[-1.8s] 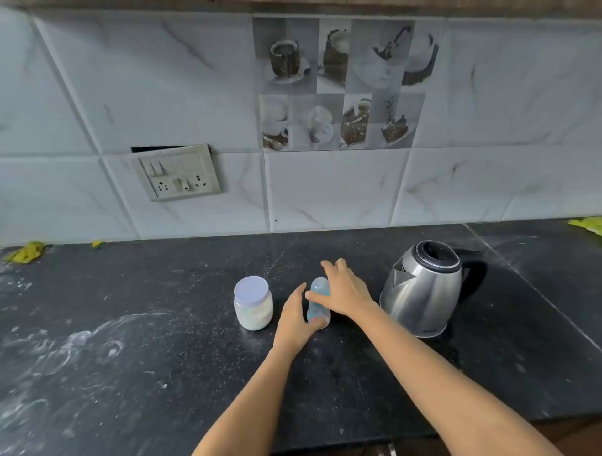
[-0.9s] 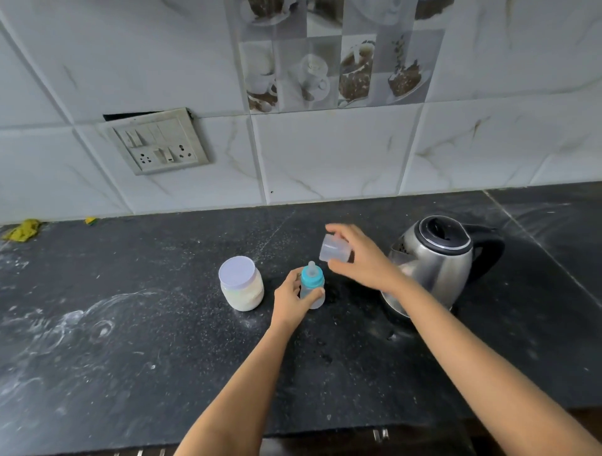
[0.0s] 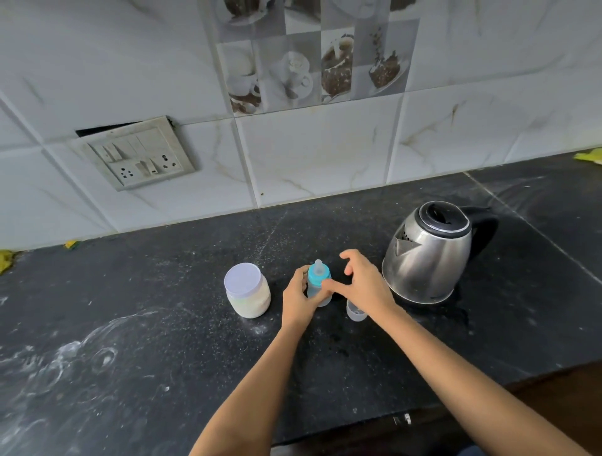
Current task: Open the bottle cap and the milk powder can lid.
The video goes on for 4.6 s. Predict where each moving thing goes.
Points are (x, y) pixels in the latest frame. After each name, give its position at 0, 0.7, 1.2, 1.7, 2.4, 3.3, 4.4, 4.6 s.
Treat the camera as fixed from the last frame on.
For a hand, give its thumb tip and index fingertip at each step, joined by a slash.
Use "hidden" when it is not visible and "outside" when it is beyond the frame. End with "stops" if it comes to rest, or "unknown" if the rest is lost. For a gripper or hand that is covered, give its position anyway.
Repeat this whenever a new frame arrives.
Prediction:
clear baby bottle: (320, 293) (317, 292) (317, 291) (318, 284) (320, 280) stops
blue bottle ring with nipple: (319, 273) (319, 274) (318, 273) (318, 265) (363, 285) (354, 305) stops
left hand: (331, 288)/(317, 269) (330, 296)/(323, 271) (330, 294)/(318, 270) (331, 289)/(317, 268) (330, 293)/(315, 266) (293, 308)/(270, 303) (263, 307)/(241, 274) (262, 309)/(248, 277)
right hand: (321, 283)/(340, 256) (316, 289)/(311, 274) (313, 289)/(316, 257) (319, 279)/(316, 252) (358, 298)/(349, 271) (322, 293)/(317, 279) (233, 297)/(244, 274) (243, 302)/(227, 283)

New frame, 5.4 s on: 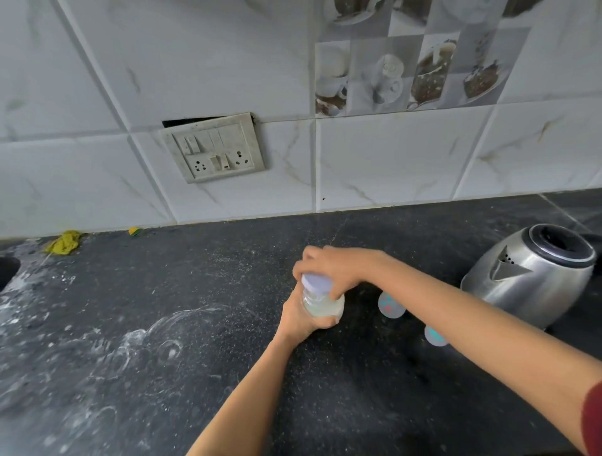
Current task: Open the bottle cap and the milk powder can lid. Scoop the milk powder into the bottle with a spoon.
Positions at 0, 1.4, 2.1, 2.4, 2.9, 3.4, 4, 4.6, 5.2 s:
lavender jar lid: (316, 282) hidden hidden hidden hidden hidden (340, 278) stops
small light blue scoop: hidden (318, 283) (317, 285) (313, 291) (317, 281) (317, 279) (316, 275) (323, 280) (358, 263)
left hand: (339, 321)/(323, 283) (341, 320)/(318, 278) (341, 319)/(318, 277) (342, 320)/(318, 279) (342, 319)/(326, 277) (344, 318)/(326, 284) (337, 311)/(326, 280) (340, 314)/(316, 278) (350, 299)/(296, 269)
right hand: (332, 293)/(300, 277) (327, 269)/(327, 264) (324, 272)/(323, 280) (315, 274)/(319, 285) (325, 267)/(325, 276) (320, 265)/(316, 280) (330, 261)/(328, 265) (344, 270)/(339, 274) (383, 259)/(377, 263)

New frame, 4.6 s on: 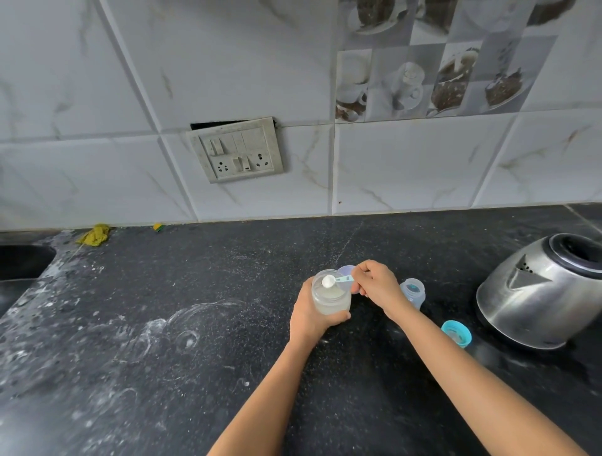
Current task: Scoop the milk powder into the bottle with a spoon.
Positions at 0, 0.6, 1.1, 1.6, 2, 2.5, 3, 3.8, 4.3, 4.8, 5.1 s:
small light blue scoop: (337, 280) (371, 265) (427, 269) (425, 282) (428, 287) (429, 290) (427, 288) (424, 288) (430, 267) (355, 268) (330, 289)
left hand: (352, 315)/(330, 278) (363, 299)/(310, 268) (418, 315)/(380, 278) (422, 314)/(403, 287) (424, 312)/(409, 286) (426, 314)/(414, 286) (426, 314)/(410, 286) (419, 314)/(403, 288) (419, 309)/(394, 282) (330, 276)/(314, 263) (345, 309)/(325, 277)
right hand: (358, 271)/(352, 275) (397, 262)/(390, 266) (455, 267)/(448, 270) (450, 278)/(444, 283) (451, 283)/(446, 285) (442, 276)/(443, 282) (436, 285)/(436, 286) (437, 285)/(436, 284) (455, 260)/(454, 263) (375, 259)/(375, 257) (336, 279)/(336, 279)

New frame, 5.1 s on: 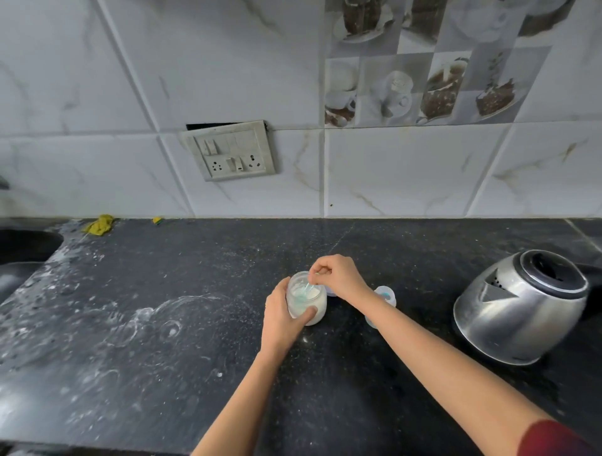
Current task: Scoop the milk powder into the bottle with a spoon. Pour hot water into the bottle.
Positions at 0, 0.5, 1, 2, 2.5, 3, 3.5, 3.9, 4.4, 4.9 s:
clear baby bottle: (382, 303) (382, 303) (382, 303) (396, 303) (405, 301) (407, 297) (398, 297) (395, 299) (391, 300) (387, 300)
steel electric kettle: (522, 307) (522, 307) (522, 307) (519, 308) (505, 306) (492, 301) (478, 298) (476, 297) stops
left hand: (316, 311)/(298, 278) (315, 309)/(290, 279) (376, 307)/(347, 275) (405, 313)/(389, 291) (413, 314)/(400, 290) (416, 312)/(403, 285) (409, 313)/(397, 286) (406, 315)/(392, 287) (404, 315)/(389, 288) (398, 314)/(384, 289)
right hand: (310, 281)/(310, 282) (319, 268)/(314, 262) (437, 259)/(434, 255) (594, 270)/(591, 280) (568, 272)/(576, 278) (532, 260)/(538, 261) (494, 256)/(514, 258) (490, 254)/(507, 258) (487, 253)/(502, 256) (482, 253)/(501, 256)

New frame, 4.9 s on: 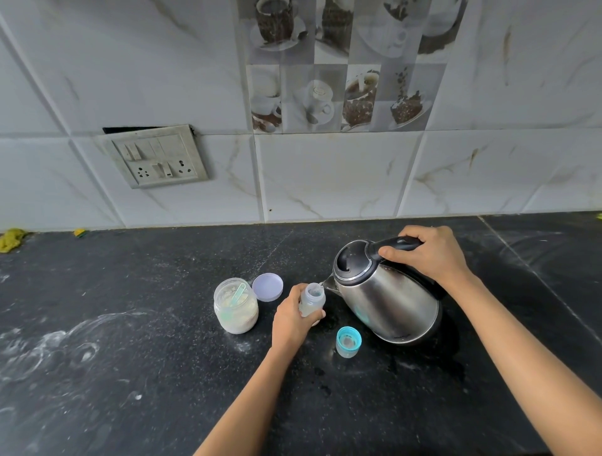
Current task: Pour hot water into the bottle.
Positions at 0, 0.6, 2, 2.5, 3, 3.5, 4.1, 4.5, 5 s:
steel electric kettle: (387, 291) (386, 292) (383, 293) (383, 294) (384, 294) (388, 293) (406, 292) (419, 297) (422, 297)
right hand: (383, 250)/(403, 252) (382, 251)/(402, 253) (378, 251)/(398, 252) (381, 252)/(397, 253) (379, 252)/(398, 253) (387, 250)/(406, 254) (427, 254)/(437, 252) (460, 267)/(464, 265) (475, 260)/(482, 251)

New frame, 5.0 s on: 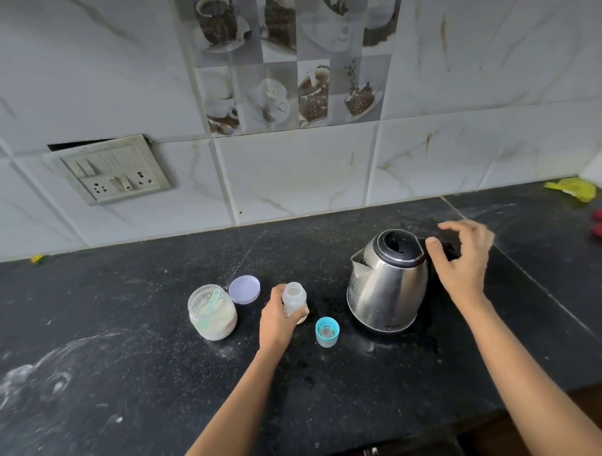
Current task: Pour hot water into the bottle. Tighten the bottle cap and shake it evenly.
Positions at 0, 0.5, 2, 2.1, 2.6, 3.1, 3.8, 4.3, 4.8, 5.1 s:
blue bottle ring with nipple: (327, 329) (328, 329) (295, 281) (293, 286) stops
right hand: (432, 238)/(438, 229) (327, 338)/(310, 310) (293, 299)/(298, 276) (292, 304)/(295, 276) (291, 308)/(290, 282) (291, 307)/(289, 282) (278, 303)/(294, 283) (294, 303)/(280, 283) (290, 306)/(287, 282) (289, 307)/(286, 284)

